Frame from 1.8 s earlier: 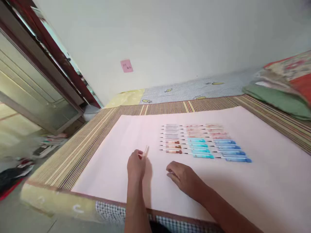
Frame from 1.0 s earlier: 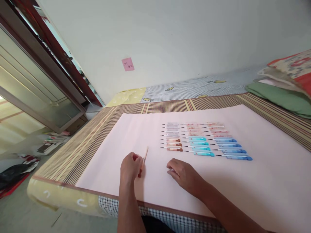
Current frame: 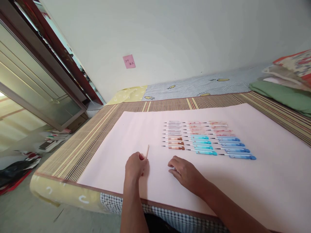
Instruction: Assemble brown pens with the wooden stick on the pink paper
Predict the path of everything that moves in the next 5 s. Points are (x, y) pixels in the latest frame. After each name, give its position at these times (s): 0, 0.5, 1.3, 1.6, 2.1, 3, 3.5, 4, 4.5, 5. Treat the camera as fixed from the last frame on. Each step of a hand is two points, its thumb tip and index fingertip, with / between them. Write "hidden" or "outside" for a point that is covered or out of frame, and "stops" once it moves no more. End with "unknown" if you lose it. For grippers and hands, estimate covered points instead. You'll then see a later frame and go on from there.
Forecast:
cream pen with brown end: (146, 159) (145, 159) hidden hidden hidden (143, 170) stops
cream pen barrel with brown end: (176, 148) (176, 148) (176, 148) (177, 151) (175, 154) (182, 161) stops
thin white pen refill: (171, 146) (171, 146) (171, 146) (171, 146) (170, 149) (171, 155) (171, 155) (171, 156) (172, 156) (173, 154)
cream pen tip section: hidden hidden hidden hidden hidden hidden (176, 149) (155, 141) (156, 142) (159, 142)
left hand: (147, 161)/(144, 161) (146, 155)/(143, 158) (142, 142)/(144, 144) (143, 142)/(145, 144) (145, 142)/(147, 144) (157, 141)/(159, 144) (173, 145)/(171, 149) (150, 143)/(151, 143) (152, 143)/(153, 143) (156, 143)/(157, 143)
right hand: (172, 169)/(171, 170) (173, 170)/(171, 170) (183, 153)/(178, 148) (183, 152)/(177, 146) (181, 152)/(176, 150) (184, 156)/(179, 156) (182, 149)/(180, 147) (185, 152)/(182, 157) (183, 156)/(182, 161) (185, 156)/(183, 160)

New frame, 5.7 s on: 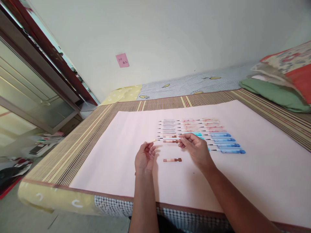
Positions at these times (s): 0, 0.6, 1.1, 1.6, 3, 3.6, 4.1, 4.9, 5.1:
cream pen barrel with brown end: (173, 160) (173, 160) (173, 160) (173, 160) (171, 139) (178, 142) (174, 144) (174, 148) (174, 147)
thin white pen refill: (169, 138) (167, 141) (165, 142) (165, 144) (160, 137) (163, 141) (162, 144) hidden hidden
left hand: (147, 142)/(148, 143) (148, 141)/(150, 143) (158, 141)/(158, 141) (162, 141)/(162, 144) (149, 141)/(150, 142) (152, 139)/(151, 143) (157, 141)/(157, 144) (155, 140)/(154, 143) (153, 140)/(153, 143)
right hand: (181, 138)/(179, 138) (178, 140)/(177, 140) (175, 141)/(174, 142) (175, 141)/(175, 149) (176, 142)/(175, 142) (176, 143)/(176, 141) (175, 145)/(173, 144) (172, 150)/(171, 143) (173, 148)/(174, 147)

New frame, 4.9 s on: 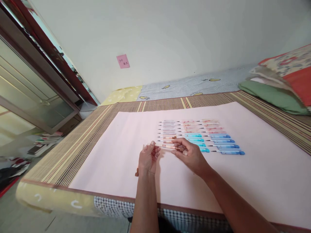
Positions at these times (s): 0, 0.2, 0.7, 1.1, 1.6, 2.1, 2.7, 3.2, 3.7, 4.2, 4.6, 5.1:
cream pen barrel with brown end: (175, 149) (175, 147) (173, 145) (173, 145) (173, 145) (170, 147) (169, 147) (163, 148) (162, 150) (161, 153) (159, 155) (157, 157)
cream pen tip section: (157, 146) (157, 146) (159, 144) (156, 143) (156, 142) (155, 140) (155, 140) (152, 142) stops
left hand: (155, 140)/(154, 144) (153, 141)/(153, 144) (153, 140)/(156, 139) (157, 143)/(155, 139) (157, 142)/(154, 135) (158, 140)/(157, 141) (157, 140)/(157, 140) (149, 140)/(150, 140) stops
right hand: (173, 150)/(172, 144) (174, 149)/(174, 148) (177, 143)/(179, 153) (178, 142)/(180, 152) (177, 142)/(180, 155) (176, 142)/(176, 155) (173, 144)/(176, 158) (176, 146)/(168, 147) (171, 155)/(167, 150) (169, 162)/(166, 152) (165, 165)/(165, 160) (164, 171)/(163, 169)

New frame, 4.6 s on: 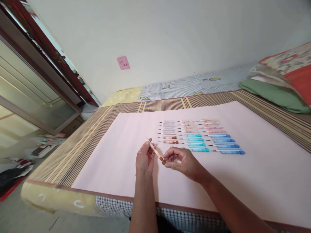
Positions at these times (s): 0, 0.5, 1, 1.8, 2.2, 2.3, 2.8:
cream pen barrel with brown end: (158, 155) (156, 157) (152, 161) (144, 165) stops
cream pen tip section: (150, 143) (150, 144) (151, 148) (144, 152) stops
left hand: (149, 141)/(151, 139) (151, 141)/(152, 141) (121, 148)/(124, 147) (121, 152)/(123, 150) stops
right hand: (164, 165)/(164, 160) (163, 171)/(162, 169) (156, 177)/(154, 178) (146, 177)/(144, 179) (144, 178)/(141, 179) stops

